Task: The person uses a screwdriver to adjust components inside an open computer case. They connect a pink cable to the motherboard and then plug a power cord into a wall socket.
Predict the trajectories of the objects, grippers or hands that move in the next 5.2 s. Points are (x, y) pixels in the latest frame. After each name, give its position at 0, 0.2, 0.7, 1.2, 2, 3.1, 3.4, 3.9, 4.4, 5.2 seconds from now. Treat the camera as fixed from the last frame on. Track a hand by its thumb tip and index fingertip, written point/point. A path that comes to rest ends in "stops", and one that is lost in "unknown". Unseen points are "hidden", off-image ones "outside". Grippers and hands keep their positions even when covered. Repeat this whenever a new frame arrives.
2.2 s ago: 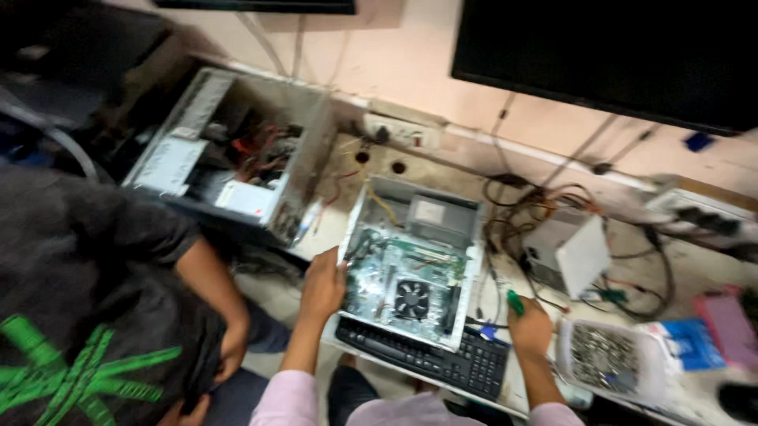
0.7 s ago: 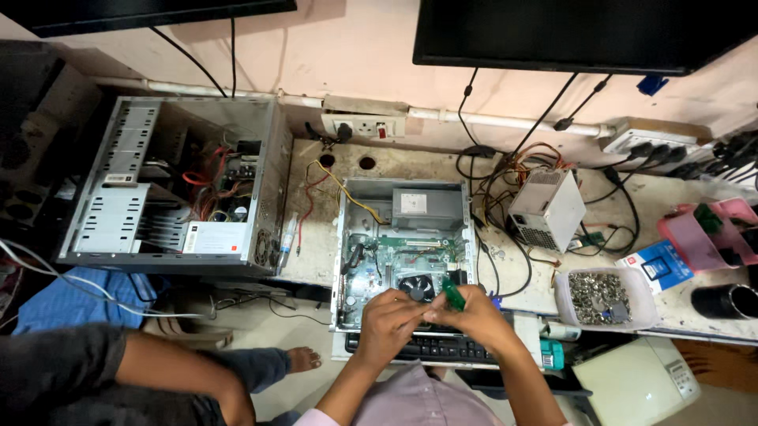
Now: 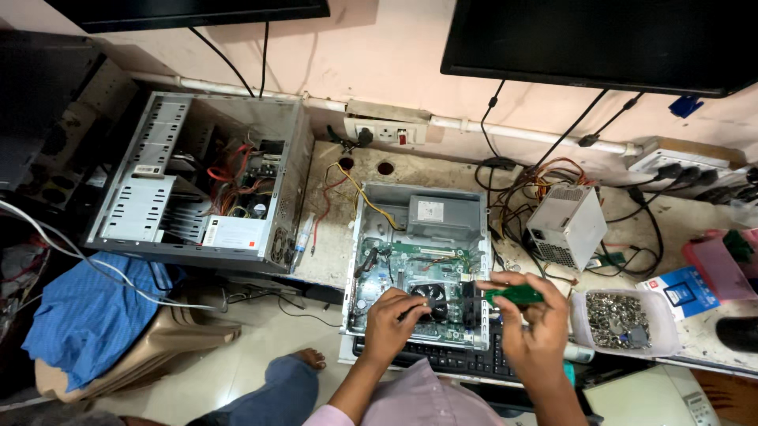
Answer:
green-handled screwdriver: (488, 296) (479, 294) (470, 299) (470, 295) (486, 339) (476, 334) (478, 329) (479, 329) (473, 327) (473, 323)
left hand: (425, 309)/(423, 299) (425, 309)/(424, 299) (426, 310)/(425, 301) (431, 309)/(427, 293) (411, 293)/(412, 283) (412, 294)/(414, 291) stops
right hand: (501, 299)/(527, 274) (492, 296)/(514, 271) (481, 300)/(501, 279) (483, 299)/(511, 273) (489, 345)/(506, 332) (477, 340)/(488, 327) (485, 338)/(487, 320) (484, 339)/(485, 318) (483, 342)/(481, 318) (478, 332)/(478, 311)

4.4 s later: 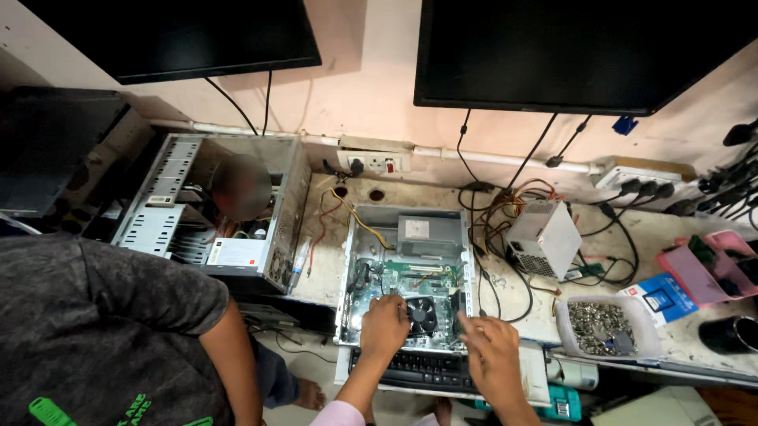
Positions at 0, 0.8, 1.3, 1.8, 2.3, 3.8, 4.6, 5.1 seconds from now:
green-handled screwdriver: (455, 328) (455, 325) (454, 330) (461, 337) (458, 335) (574, 281) (523, 292) (510, 294)
right hand: (466, 343)/(460, 318) (461, 334)/(458, 313) (459, 340)/(457, 324) (465, 350)/(463, 323) (469, 347)/(461, 321) (562, 275)/(564, 268) (518, 287)/(516, 283) (512, 295)/(510, 294)

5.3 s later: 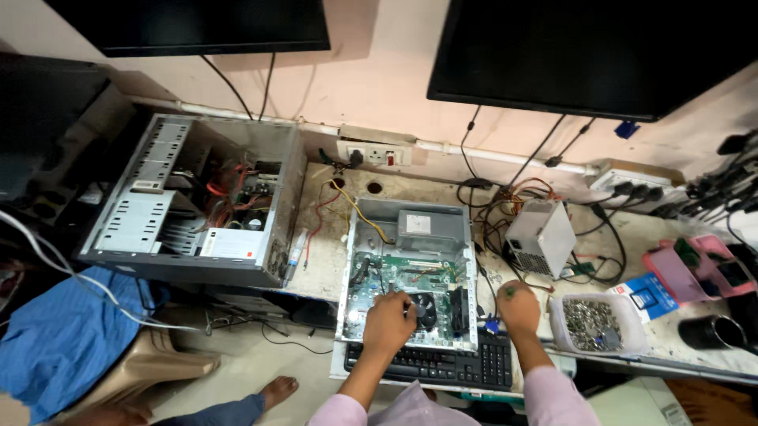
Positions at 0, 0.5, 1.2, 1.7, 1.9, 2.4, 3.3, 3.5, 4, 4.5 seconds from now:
green-handled screwdriver: (508, 291) (433, 302) (480, 293) (474, 277) (469, 276) (442, 243) (421, 257) (396, 271) (372, 298) (365, 302)
left hand: (413, 309)/(408, 305) (416, 307)/(413, 296) (411, 301)/(411, 295) (398, 298)/(401, 297) (396, 298)/(401, 296) (383, 292)/(388, 290) (356, 295)/(356, 276) (342, 291)/(348, 278) (320, 305)/(334, 280) (317, 305)/(332, 281)
right hand: (501, 288)/(504, 289) (422, 308)/(424, 301) (487, 261)/(476, 260) (531, 241)/(509, 251) (524, 239)/(502, 249) (445, 245)/(480, 207) (424, 255)/(448, 218) (394, 280)/(406, 247) (364, 311)/(362, 282) (363, 314)/(362, 288)

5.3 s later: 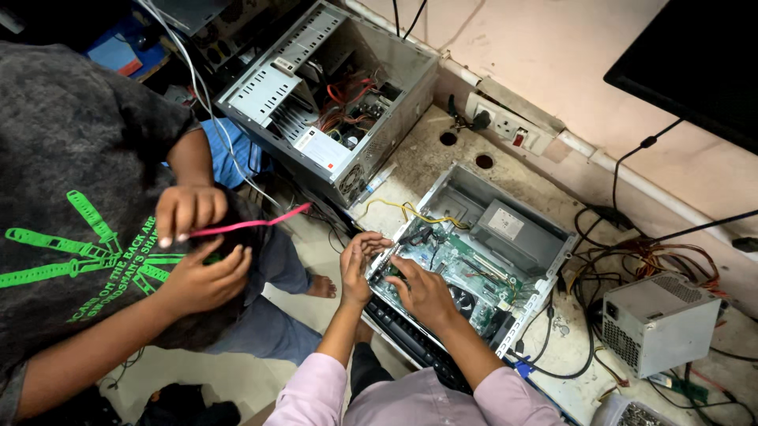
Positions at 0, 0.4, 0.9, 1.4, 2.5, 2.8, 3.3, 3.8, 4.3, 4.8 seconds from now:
left hand: (354, 244)/(378, 235) (357, 245)/(380, 237) (367, 239)/(387, 231) (370, 236)/(391, 232) (373, 241)/(392, 237) (373, 243)/(392, 239) (374, 245)/(392, 243) (379, 246)/(395, 241) (379, 239)/(398, 234) (381, 239)/(399, 236)
right hand: (388, 281)/(395, 255) (388, 287)/(389, 265) (387, 281)/(374, 264) (390, 271)/(380, 251) (391, 275)/(389, 258) (388, 283)/(384, 262) (390, 285)/(386, 270) (403, 290)/(386, 269) (407, 274)/(391, 258) (396, 279)/(388, 261)

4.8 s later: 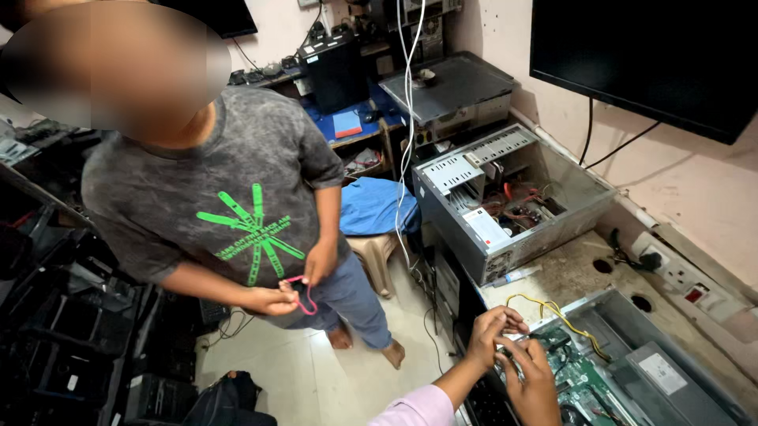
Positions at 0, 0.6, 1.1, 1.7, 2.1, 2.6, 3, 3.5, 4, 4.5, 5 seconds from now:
green-handled screwdriver: (512, 349) hidden hidden hidden hidden outside outside outside outside outside (542, 423)
left hand: (502, 313)/(519, 320) (496, 312)/(514, 321) (495, 315)/(513, 330) (513, 317)/(525, 333) (509, 320)/(528, 345) (504, 317)/(523, 343) (507, 316)/(526, 340) (508, 315)/(525, 337) (510, 318)/(523, 338) (537, 359)/(537, 353) (526, 396)/(528, 388)
right hand: (502, 358)/(502, 336) (505, 365)/(501, 339) (505, 370)/(503, 342) (506, 369)/(506, 345) (509, 367)/(513, 342) outside outside outside outside outside (527, 405)/(529, 402)

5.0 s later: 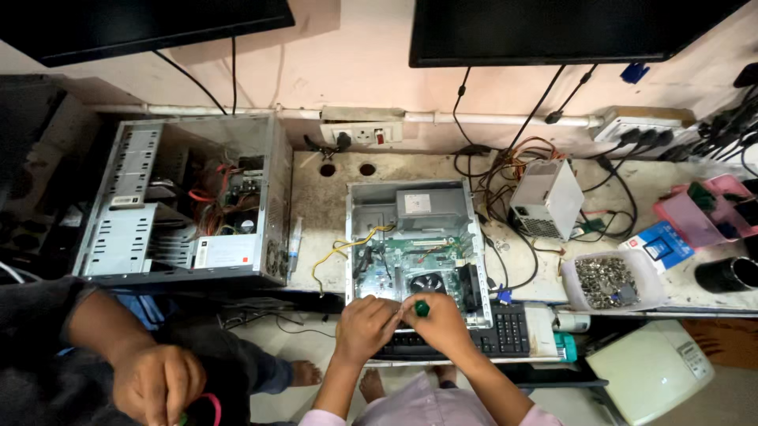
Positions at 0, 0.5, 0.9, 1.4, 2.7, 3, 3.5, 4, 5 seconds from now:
green-handled screwdriver: (420, 309) (414, 304) (486, 283) (459, 275) (465, 244) (494, 229) (473, 223) (475, 222) (478, 214)
left hand: (401, 314)/(396, 309) (394, 302)/(392, 297) (391, 299)/(393, 290) (393, 301)/(395, 292) (401, 301)/(376, 266) (387, 293)/(381, 279) (386, 293)/(382, 285) stops
right hand: (405, 312)/(403, 308) (396, 303)/(396, 293) (531, 253)/(510, 264) (484, 242)/(470, 255) (476, 235)/(507, 215) (497, 225)/(522, 210) (468, 223)/(480, 210) (467, 222)/(480, 209) (477, 221)/(479, 197)

